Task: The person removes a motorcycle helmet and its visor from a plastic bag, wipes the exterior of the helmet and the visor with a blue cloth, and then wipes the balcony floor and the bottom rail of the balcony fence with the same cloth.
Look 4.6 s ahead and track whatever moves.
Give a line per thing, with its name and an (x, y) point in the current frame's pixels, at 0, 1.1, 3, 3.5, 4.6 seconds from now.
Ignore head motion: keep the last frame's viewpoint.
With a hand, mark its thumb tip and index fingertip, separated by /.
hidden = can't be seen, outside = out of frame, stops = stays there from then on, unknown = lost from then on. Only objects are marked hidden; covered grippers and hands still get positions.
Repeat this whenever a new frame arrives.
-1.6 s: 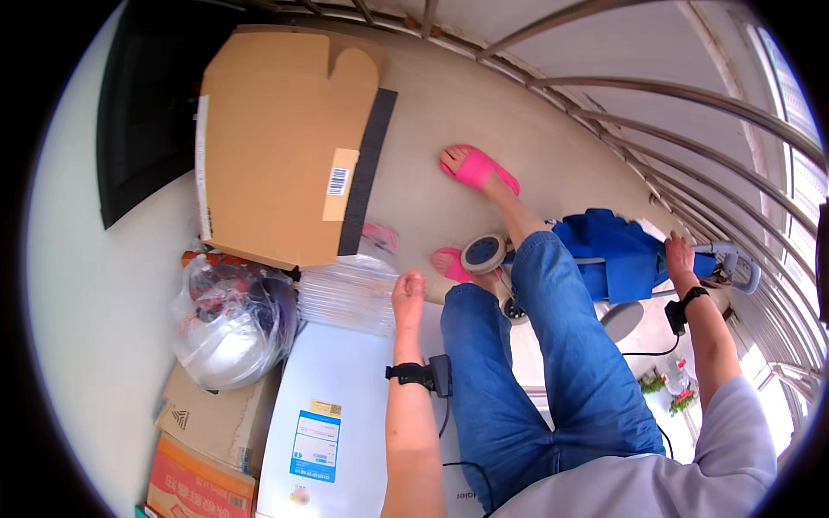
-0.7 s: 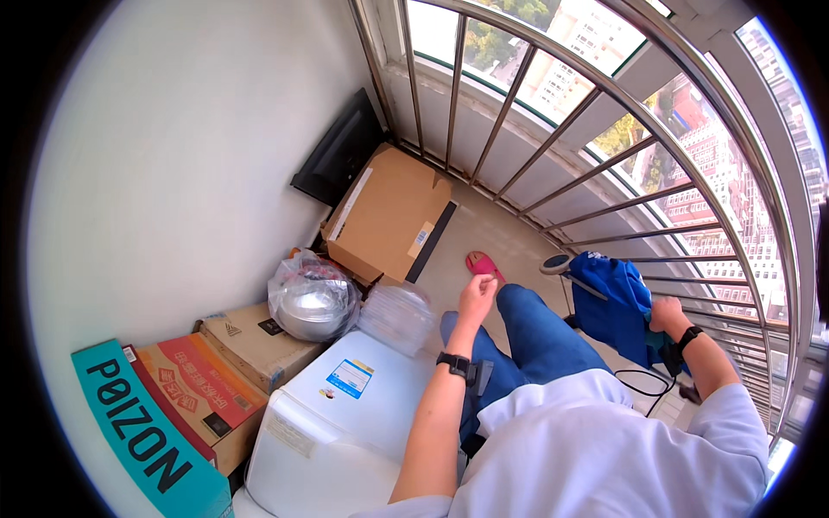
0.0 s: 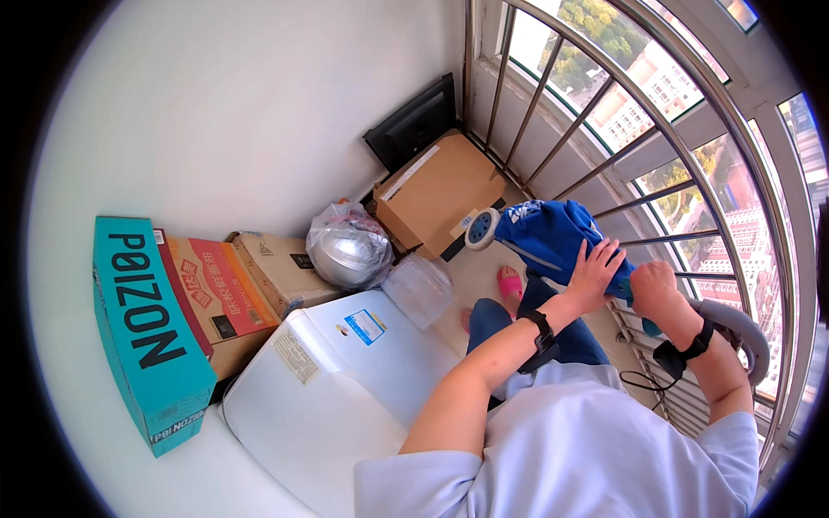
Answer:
blue folding shopping trolley: (570, 243) (440, 111) (253, 115) (262, 167) (372, 145)
teal cleaning cloth: (637, 306) (569, 165) outside (262, 92) (471, 83)
left hand: (612, 287)/(624, 251) (332, 88)/(334, 103) (378, 186)/(348, 195) (404, 244)/(388, 251) (429, 264)/(427, 266)
right hand: (641, 299)/(643, 292) (560, 149)/(559, 107) unknown

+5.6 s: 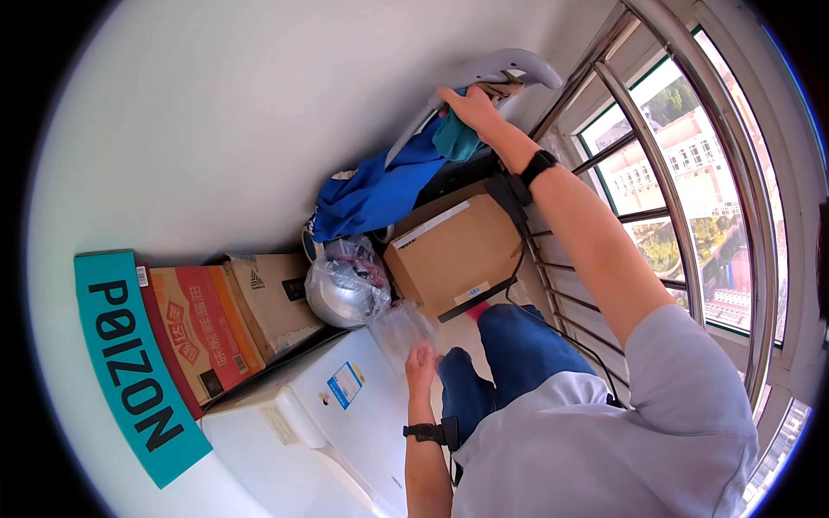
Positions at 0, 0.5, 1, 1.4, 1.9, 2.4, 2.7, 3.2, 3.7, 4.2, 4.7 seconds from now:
blue folding shopping trolley: (399, 175) (404, 168) (392, 158) stops
teal cleaning cloth: (456, 132) (478, 136) (486, 315) (453, 325) (381, 286) (379, 289) (381, 301) (383, 294) (381, 297) (418, 294) (488, 354)
silver helmet with tinted visor: (346, 289) (346, 289) (346, 289) (346, 289) (341, 293) (343, 297) (338, 299) (338, 300) (335, 300) (360, 285) (375, 338)
clear plastic bag with red print: (348, 282) (348, 282) (348, 282) (348, 282) (343, 290) (345, 294) (340, 297) (340, 298) (336, 299) (364, 286) (387, 320)
left hand: (427, 346)/(427, 345) (421, 359)/(421, 356) (432, 365)/(432, 361) (367, 321)/(364, 320) (352, 339)/(366, 337) (348, 324)/(357, 312) (353, 325)/(361, 315) (354, 326)/(363, 316) (360, 332)/(367, 327) (363, 353)/(369, 338) (356, 426)/(357, 400)
right hand: (438, 90)/(441, 98) (457, 82)/(465, 85) (483, 276)/(484, 285) (437, 311)/(441, 315) (361, 280)/(369, 267) (358, 284)/(373, 266) (360, 295)/(374, 278) (360, 280)/(368, 282) (356, 280)/(360, 290) (397, 282)/(392, 286) (436, 327)/(430, 333)

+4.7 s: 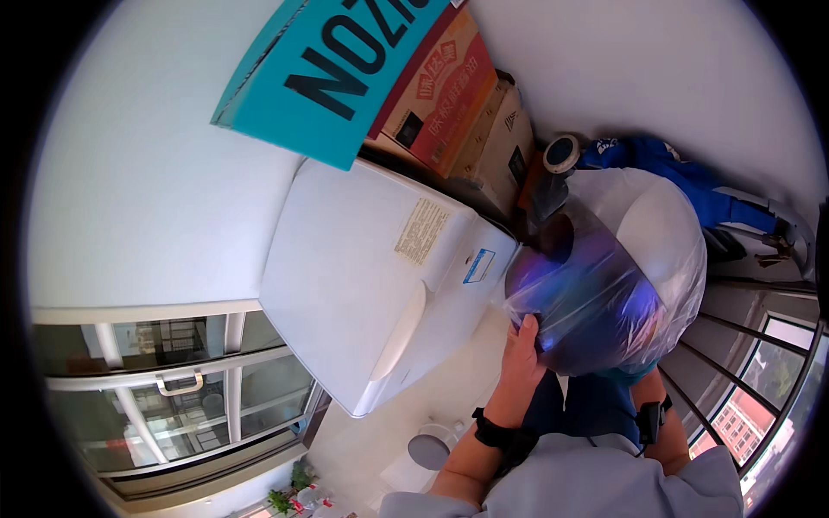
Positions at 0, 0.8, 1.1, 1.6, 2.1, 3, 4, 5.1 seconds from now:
teal cleaning cloth: (630, 376) (388, 366) (316, 377) (380, 360) (388, 342) (458, 318) (278, 299) (304, 283)
silver helmet with tinted visor: (606, 272) (229, 363) (241, 365) (259, 335) (279, 319) (342, 279) (294, 316) (310, 302)
clear plastic bag with red print: (622, 272) (226, 362) (238, 360) (253, 334) (275, 289) (306, 272) (262, 323) (262, 323)
left hand: (529, 316)/(536, 296) (300, 367)/(288, 372) (342, 363)/(328, 362) (317, 379)/(309, 375) (264, 321)/(266, 317) (294, 304)/(298, 305) (317, 316)/(288, 300) (301, 277)/(294, 256)
right hand: (626, 316)/(612, 315) (358, 330)/(362, 324) (309, 366)/(283, 351) (358, 350)/(351, 343) (363, 278)/(372, 270) (463, 273)/(456, 282) (311, 279)/(304, 256) (325, 268)/(315, 248)

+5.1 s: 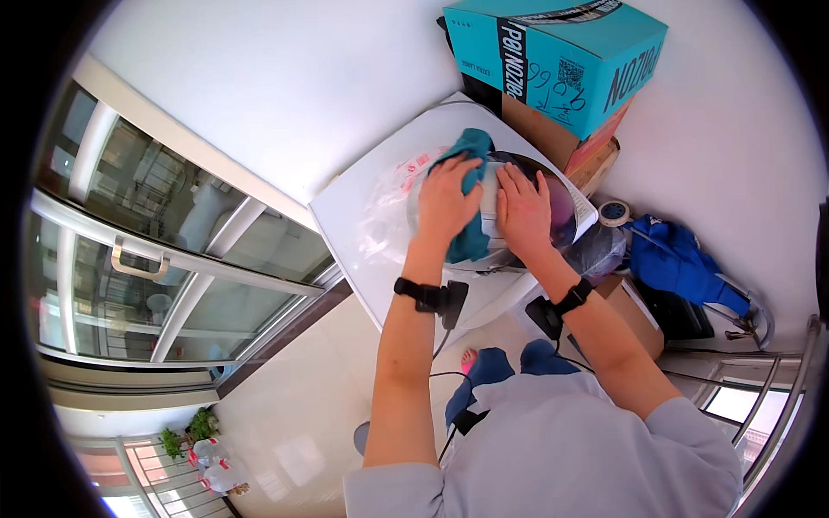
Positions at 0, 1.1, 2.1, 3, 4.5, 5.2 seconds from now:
teal cleaning cloth: (466, 194) (464, 194) (424, 179) (407, 193) (397, 220) (350, 261)
silver helmet with tinted visor: (496, 211) (512, 214) (501, 215) (464, 222) (472, 218) (437, 212)
left hand: (471, 187)/(472, 165) (473, 196)/(475, 173) (396, 166)/(390, 163) (434, 218)/(414, 178) (404, 236)/(391, 194) (360, 253)/(360, 241)
right hand: (501, 192)/(503, 170) (497, 193)/(502, 171) (565, 227)/(557, 228) (496, 243)/(487, 229) (556, 172)/(529, 159) (524, 169)/(494, 169)

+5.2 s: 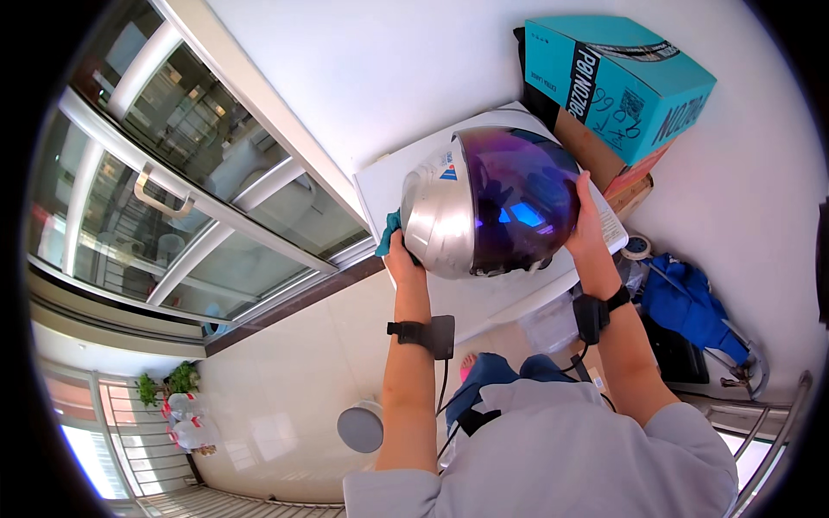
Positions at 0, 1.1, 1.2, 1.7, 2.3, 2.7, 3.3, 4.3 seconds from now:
teal cleaning cloth: (389, 234) (552, 216) (463, 169) (497, 228) (444, 206) (455, 190) (653, 200) (644, 272)
silver helmet with tinted visor: (490, 203) (544, 152) (563, 154) (581, 128) (584, 152) (687, 164) (658, 230) (646, 220)
left hand: (401, 229)/(403, 218) (525, 229)/(539, 200) (486, 192)/(458, 157) (495, 234)/(481, 207) (444, 215)/(429, 203) (451, 190)/(435, 183) (613, 235)/(649, 219) (626, 286)/(636, 257)
right hand: (581, 180)/(553, 174) (603, 173)/(570, 162) (627, 178)/(595, 157) (658, 194)/(641, 163) (664, 193)/(635, 157) (736, 221)/(715, 181) (671, 233)/(661, 214) (695, 274)/(685, 244)

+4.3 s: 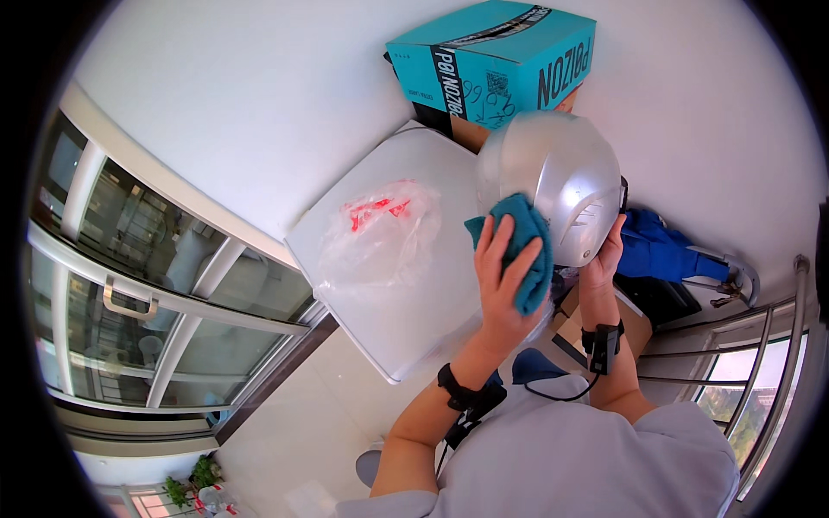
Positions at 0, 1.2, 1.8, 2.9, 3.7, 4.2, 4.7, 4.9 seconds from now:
teal cleaning cloth: (518, 246) (451, 319) (395, 332) stops
silver helmet with tinted visor: (551, 188) (612, 237) (588, 219) (434, 246) (445, 225) (421, 212) (375, 245) (370, 258)
clear plastic bag with red print: (380, 236) (380, 236) (380, 236) (331, 267) (354, 218) (364, 228) (363, 317) (348, 327)
left hand: (531, 262)/(522, 232) (454, 317)/(452, 299) (449, 295)/(433, 258) (338, 268)/(351, 261) (360, 207)/(355, 205) (398, 228)/(364, 202) (341, 285)/(295, 244) (315, 302)/(282, 266)
right hand: (623, 218)/(600, 193) (662, 280)/(644, 242) (674, 268)/(646, 229) (472, 255)/(466, 235) (436, 307)/(429, 287) (418, 296)/(419, 285) (410, 261)/(411, 242) (435, 225)/(434, 232)

